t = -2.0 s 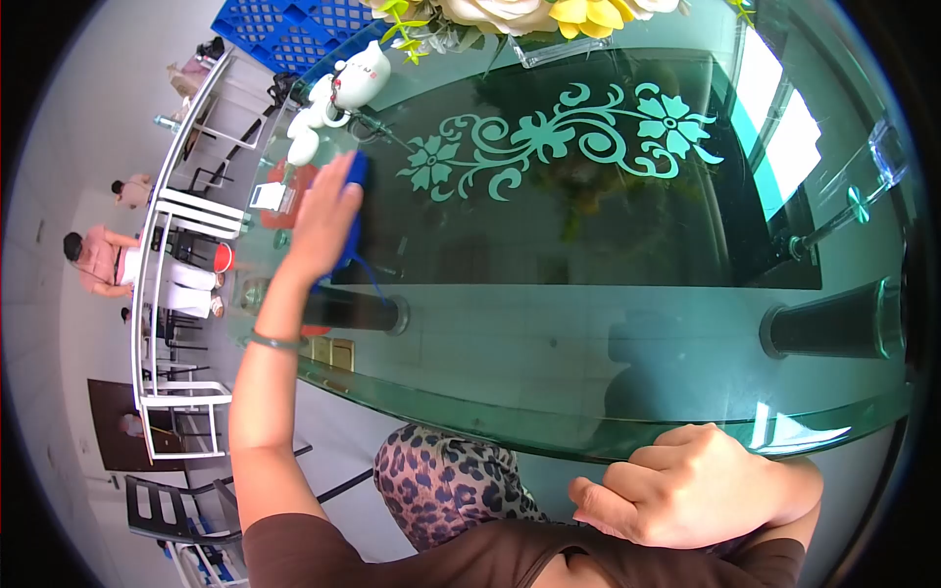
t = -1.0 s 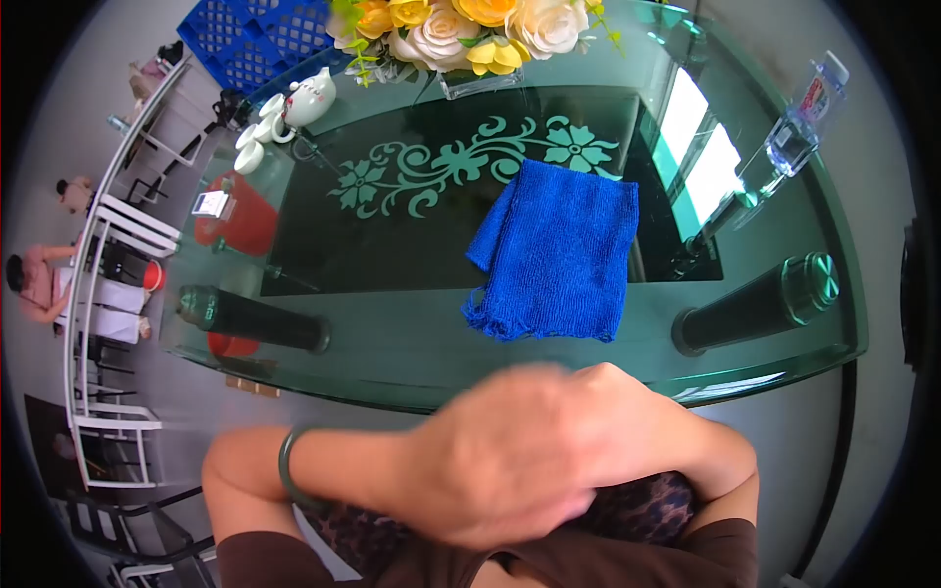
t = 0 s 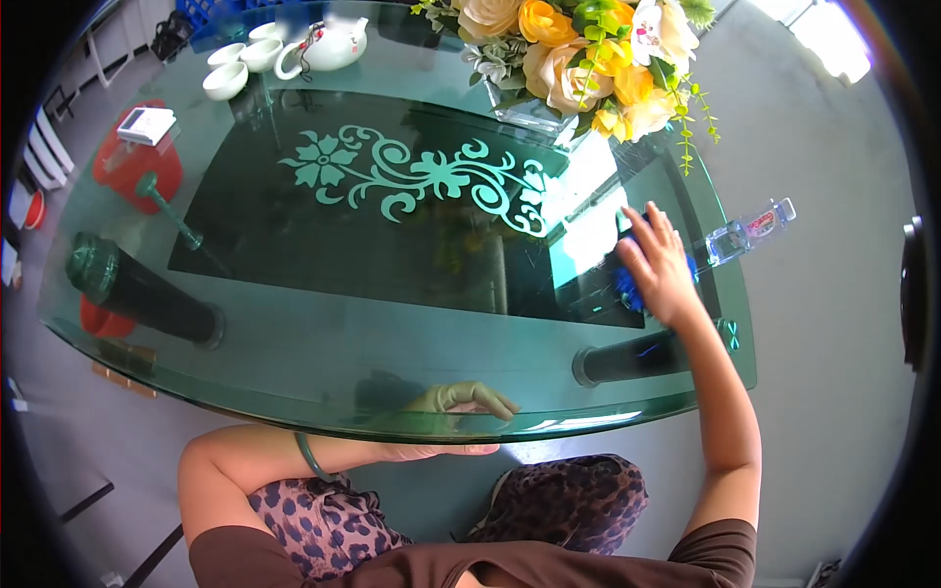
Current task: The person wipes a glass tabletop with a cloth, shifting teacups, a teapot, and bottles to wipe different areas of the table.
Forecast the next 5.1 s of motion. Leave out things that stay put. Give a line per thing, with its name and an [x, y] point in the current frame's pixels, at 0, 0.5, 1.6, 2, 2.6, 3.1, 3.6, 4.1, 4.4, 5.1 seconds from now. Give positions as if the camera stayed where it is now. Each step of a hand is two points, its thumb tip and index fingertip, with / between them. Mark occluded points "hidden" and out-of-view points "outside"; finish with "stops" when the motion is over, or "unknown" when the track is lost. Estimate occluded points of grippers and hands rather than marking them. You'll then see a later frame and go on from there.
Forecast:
blue cloth: [641, 270] [655, 230] [738, 347] [742, 355] [725, 342] [709, 225] stops
clear plastic water bottle: [747, 232] [747, 232] [747, 232] [747, 232] [747, 232] [747, 232] [747, 232] [716, 222] [620, 231] [594, 212]
left hand: [493, 451]/[506, 421] [496, 449]/[506, 422] [558, 403]/[557, 394] [618, 199]/[603, 157] [594, 169]/[577, 132] [593, 166]/[578, 130] [738, 265]/[724, 206] [708, 239]/[694, 194] [618, 237]/[586, 200] [604, 281]/[568, 298]
right hand: [623, 245]/[631, 206] [644, 206]/[658, 194] [741, 328]/[749, 310] [742, 337]/[748, 310] [718, 341]/[716, 308] [702, 217]/[702, 193] stops

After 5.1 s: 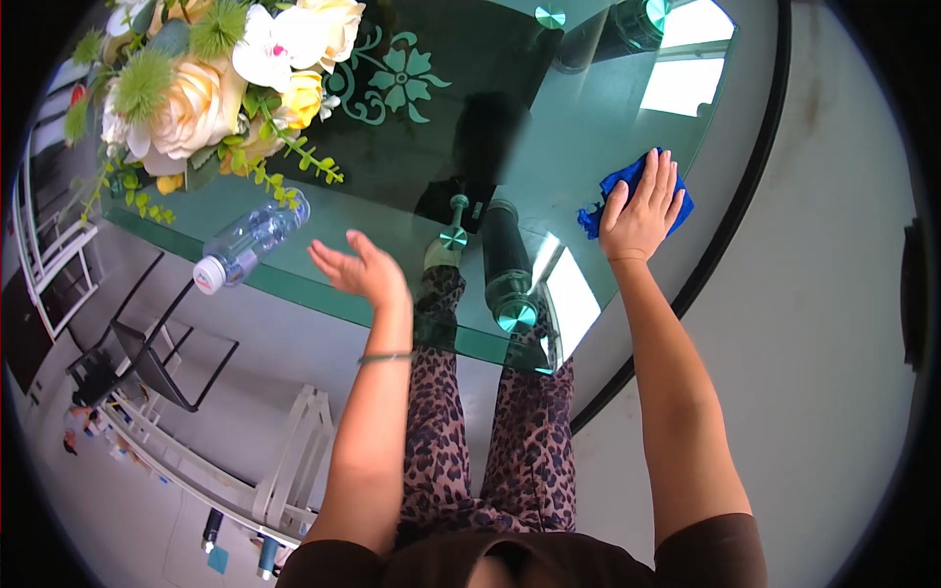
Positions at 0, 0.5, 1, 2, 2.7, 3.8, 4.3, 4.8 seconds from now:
blue cloth: [640, 198] [596, 229] [538, 31] [454, 155] [620, 37] [656, 191] [692, 93] [690, 98]
right hand: [622, 184]/[653, 151] [573, 259]/[567, 206] [500, 34]/outside [442, 189]/[399, 163] [601, 52]/[595, 10] [629, 192]/[649, 153] [677, 82]/[707, 68] [679, 81]/[711, 70]

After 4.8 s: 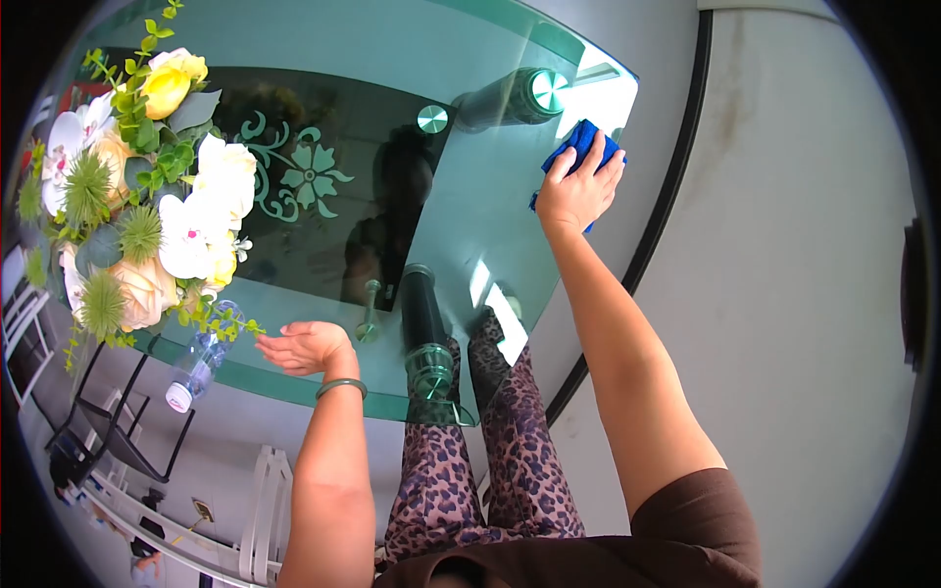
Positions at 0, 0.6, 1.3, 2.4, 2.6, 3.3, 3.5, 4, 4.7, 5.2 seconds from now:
blue cloth: [579, 166] [571, 119] [554, 123] [369, 27] [352, 27] [347, 34] [347, 33] [353, 30] [224, 30] [164, 35]
left hand: [281, 326]/[257, 337] [279, 329]/[255, 337] [346, 243]/[312, 270] [328, 263]/[290, 280] [329, 265]/[291, 279] [326, 266]/[292, 282] [327, 269]/[293, 284] [337, 277]/[305, 292] [323, 94]/[331, 138] [321, 84]/[350, 125]
right hand: [568, 151]/[603, 133] [545, 110]/[569, 75] [528, 130]/[535, 86] [363, 60]/[316, 59] [343, 54]/[300, 56] [345, 57]/[294, 56] [345, 57]/[291, 56] [352, 60]/[301, 60] [230, 20]/[204, 55] outside

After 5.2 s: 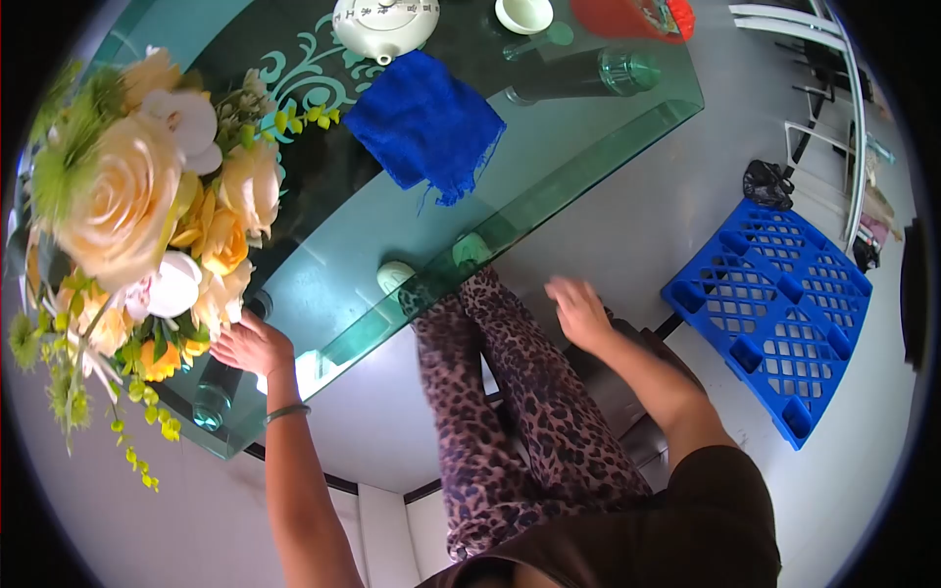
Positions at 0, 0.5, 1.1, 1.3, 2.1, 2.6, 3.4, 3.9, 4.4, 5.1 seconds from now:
blue cloth: [426, 125] [426, 125] [426, 125] [426, 125] [426, 125] [426, 125] [617, 104] hidden hidden [624, 123]
dark brown leather office chair: [640, 397] [630, 376] [637, 374] [635, 365] [556, 388] [522, 478] stops
left hand: [238, 305]/[208, 312] [237, 308]/[203, 313] [249, 334]/[227, 332] [257, 343]/[241, 337] [254, 348]/[217, 348] [278, 324]/[244, 340] [305, 315]/[264, 331] unknown
right hand: [563, 310]/[552, 289] [550, 386]/[548, 359] [553, 381]/[556, 381] [546, 370]/[548, 366] [513, 285]/[506, 273] [515, 208]/[504, 170] [612, 150]/[614, 108] unknown

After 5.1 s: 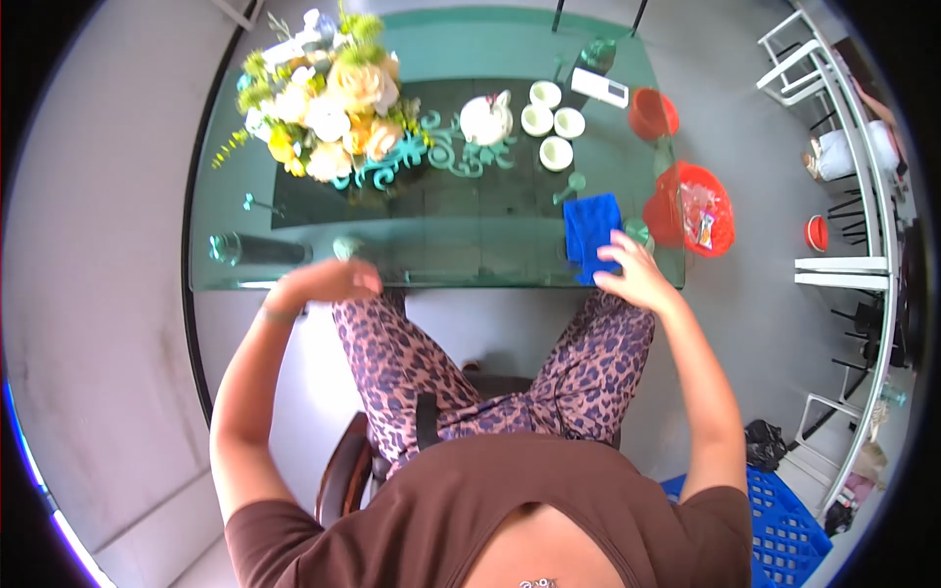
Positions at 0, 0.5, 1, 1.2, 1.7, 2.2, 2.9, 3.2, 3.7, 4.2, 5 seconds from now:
blue cloth: [593, 235] [593, 235] [593, 235] [593, 235] [593, 235] [593, 235] [593, 235] [593, 235] [604, 206] [635, 153] [490, 195]
left hand: [365, 294]/[372, 282] outside outside [375, 516]/[390, 515] [426, 435]/[435, 432] [410, 498]/[421, 498] [337, 247]/[318, 231] [348, 236]/[319, 241] stops
right hand: [599, 285]/[598, 253] outside [757, 537]/[748, 531] [637, 522]/[625, 521] [617, 495]/[604, 491] [626, 523]/[610, 524] [628, 466]/[633, 467] [613, 314]/[611, 292] [601, 204]/[621, 183] [625, 145]/[634, 127] [469, 210]/[469, 175]

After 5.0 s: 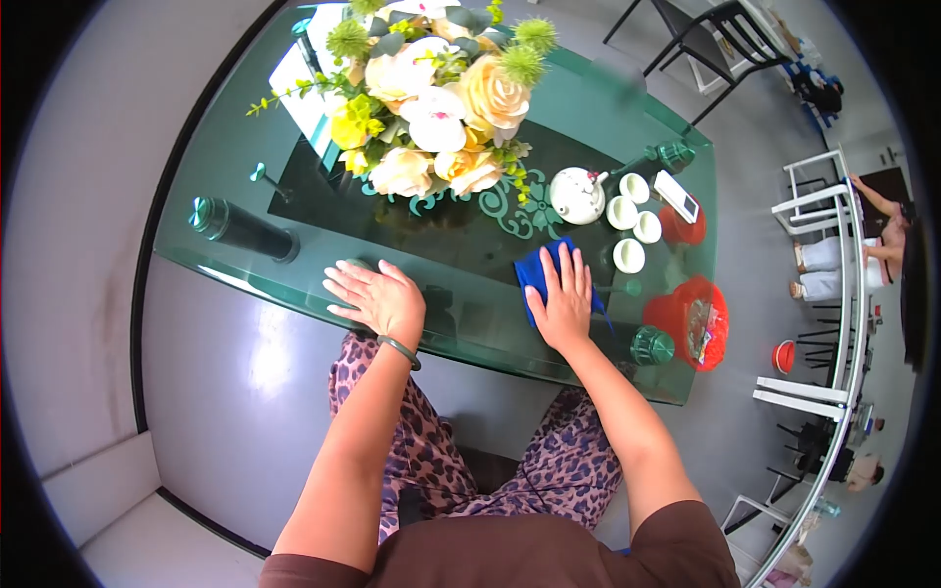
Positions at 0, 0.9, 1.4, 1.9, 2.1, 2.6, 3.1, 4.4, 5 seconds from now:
blue cloth: [556, 279] [459, 230] [439, 230] [391, 205] [344, 189] [312, 224] [615, 341] [683, 291] [695, 271]
right hand: [530, 289]/[545, 251] [438, 242]/[443, 204] [425, 246]/[419, 207] [380, 220]/[374, 180] [330, 208]/[324, 169] [298, 248]/[283, 215] [595, 345]/[614, 318] [673, 282]/[691, 265] [687, 258]/[705, 246]

